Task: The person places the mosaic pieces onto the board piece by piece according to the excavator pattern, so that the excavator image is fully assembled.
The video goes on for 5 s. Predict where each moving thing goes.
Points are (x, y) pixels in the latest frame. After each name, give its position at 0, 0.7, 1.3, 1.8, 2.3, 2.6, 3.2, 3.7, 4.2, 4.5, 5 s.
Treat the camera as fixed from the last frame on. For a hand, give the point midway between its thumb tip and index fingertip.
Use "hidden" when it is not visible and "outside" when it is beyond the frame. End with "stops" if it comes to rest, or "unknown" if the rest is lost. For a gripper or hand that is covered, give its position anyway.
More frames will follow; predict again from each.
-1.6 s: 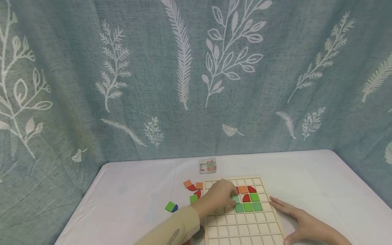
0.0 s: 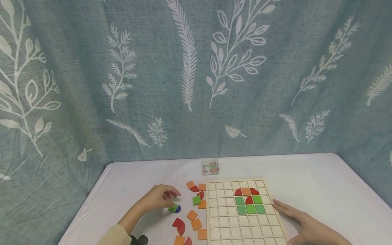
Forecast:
orange square tile: (190, 184) (190, 184) (190, 184) (191, 185) (217, 192) (230, 201) stops
left hand: (172, 198) (170, 206) (181, 185) (183, 184) (210, 191) (221, 198) (223, 200) (223, 200) (215, 198) (200, 189) (177, 193)

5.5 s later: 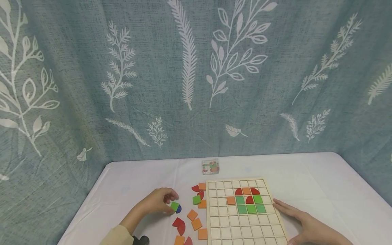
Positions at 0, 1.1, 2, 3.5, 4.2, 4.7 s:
green square tile: (175, 206) (203, 199) (222, 201) stops
left hand: (169, 204) (198, 198) (215, 200) (180, 208) (170, 221) (170, 221)

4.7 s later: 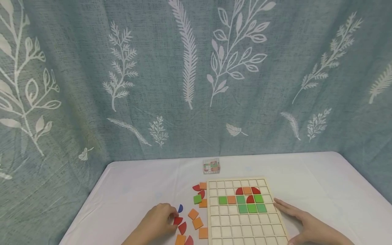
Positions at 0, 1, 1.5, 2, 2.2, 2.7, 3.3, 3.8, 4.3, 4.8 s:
red quarter-circle tile: (178, 220) (206, 196) (214, 200) stops
green square tile: (197, 199) (197, 199) (197, 199) (197, 199) (197, 199) (197, 199) (197, 199) (198, 199) (205, 199) (217, 205)
left hand: (170, 219) (196, 191) (203, 196) (206, 198) (206, 198) (203, 193) (192, 195) (193, 198) (200, 199) (211, 204)

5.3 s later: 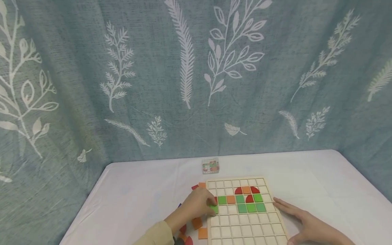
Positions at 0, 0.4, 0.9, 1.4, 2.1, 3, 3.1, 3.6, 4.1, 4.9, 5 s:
orange square tile: (193, 215) (193, 215) (193, 215) (191, 217) (202, 213) (215, 220) stops
left hand: (208, 208) (206, 208) (188, 212) (186, 214) (196, 212) (209, 219) (209, 219) (203, 216) (181, 230) outside outside

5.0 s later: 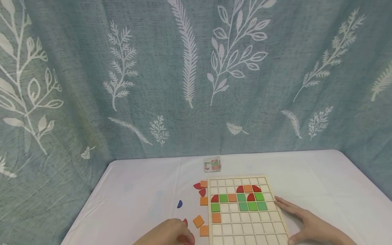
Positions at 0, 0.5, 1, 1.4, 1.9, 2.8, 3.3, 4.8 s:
red quarter-circle tile: hidden hidden (208, 227) (215, 225) (217, 230) stops
red quarter-circle tile: (191, 239) (195, 238) (195, 238) (195, 238) (195, 238) (195, 238) hidden (198, 233)
left hand: outside outside (204, 227) (211, 228) (211, 225) (213, 226) (214, 227) (191, 229)

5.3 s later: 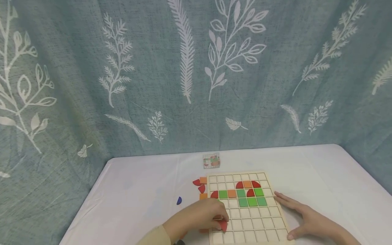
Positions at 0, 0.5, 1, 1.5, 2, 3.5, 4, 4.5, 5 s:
left hand: (216, 223) (221, 221) (222, 224) (222, 225) (200, 225) (198, 191) (196, 183) (195, 179) (196, 178)

